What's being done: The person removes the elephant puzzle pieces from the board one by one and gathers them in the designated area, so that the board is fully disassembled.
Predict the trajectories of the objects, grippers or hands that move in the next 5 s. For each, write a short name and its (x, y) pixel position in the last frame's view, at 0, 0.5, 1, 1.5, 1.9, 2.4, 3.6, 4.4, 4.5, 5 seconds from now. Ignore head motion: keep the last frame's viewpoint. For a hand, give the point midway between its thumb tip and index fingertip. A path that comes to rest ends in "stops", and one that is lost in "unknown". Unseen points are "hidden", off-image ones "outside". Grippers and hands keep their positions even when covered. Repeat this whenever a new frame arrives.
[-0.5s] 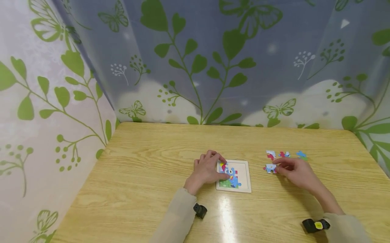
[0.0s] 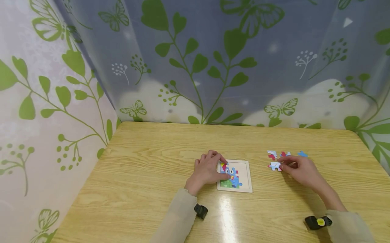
right hand: (273, 162) (274, 162) (256, 165) (243, 167) (238, 168) (234, 169) stops

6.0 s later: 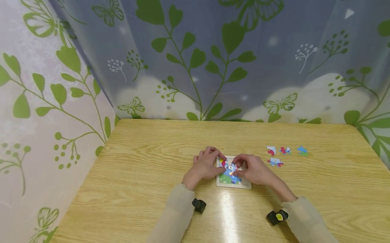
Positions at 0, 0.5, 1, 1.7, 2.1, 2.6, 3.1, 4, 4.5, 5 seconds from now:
blue puzzle piece with elephant eye: (232, 169) (233, 169) (232, 169) (232, 170) (232, 169) (232, 170) (233, 170) (249, 169) (271, 170) (286, 169)
left hand: (224, 162) (224, 162) (225, 164) (226, 167) (226, 167) (226, 167) (226, 167) (226, 167) (226, 166) (224, 174)
right hand: (232, 167) (232, 166) (233, 165) (232, 164) (232, 164) (232, 164) (232, 163) (247, 162) (266, 162) (281, 162)

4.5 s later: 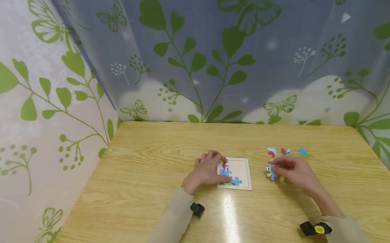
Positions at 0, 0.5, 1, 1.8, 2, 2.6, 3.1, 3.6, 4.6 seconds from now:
blue puzzle piece with elephant eye: (271, 171) (286, 170) (290, 165) (290, 163) (290, 163) hidden hidden (290, 164) (290, 164)
right hand: (267, 163) (282, 163) (286, 158) (287, 156) (289, 156) (277, 158) (258, 163) (241, 168) (234, 175)

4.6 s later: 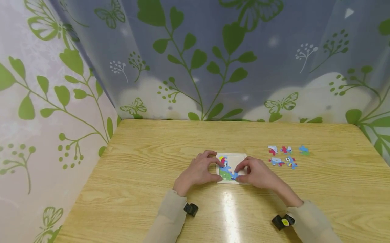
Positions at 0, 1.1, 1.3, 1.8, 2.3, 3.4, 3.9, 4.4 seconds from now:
blue and green puzzle piece: (233, 176) (234, 176) (233, 176) (234, 176) (233, 176) (236, 175) (249, 173) (269, 169)
right hand: (234, 173) (234, 174) (234, 174) (234, 174) (234, 174) (239, 171) (250, 169) (270, 163)

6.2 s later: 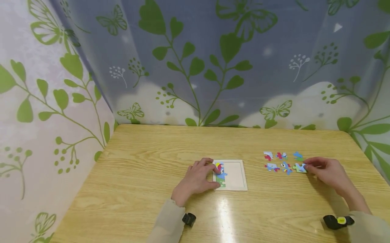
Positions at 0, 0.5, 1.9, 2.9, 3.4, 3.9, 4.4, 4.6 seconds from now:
left hand: (218, 177) (218, 177) (215, 165) stops
right hand: (298, 162) (298, 162) (231, 159) (221, 163) stops

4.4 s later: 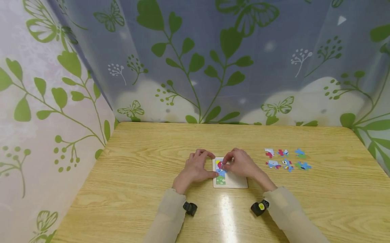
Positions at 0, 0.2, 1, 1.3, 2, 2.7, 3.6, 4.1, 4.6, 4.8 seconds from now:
yellow and red corner puzzle piece: (220, 163) (220, 163) (220, 163) (220, 163) (220, 163) (221, 162) (246, 167) (261, 174) (275, 177) (276, 178)
right hand: (222, 164) (222, 164) (222, 163) (221, 161) (222, 160) (222, 158) (246, 163) (260, 168) (271, 170) (273, 173)

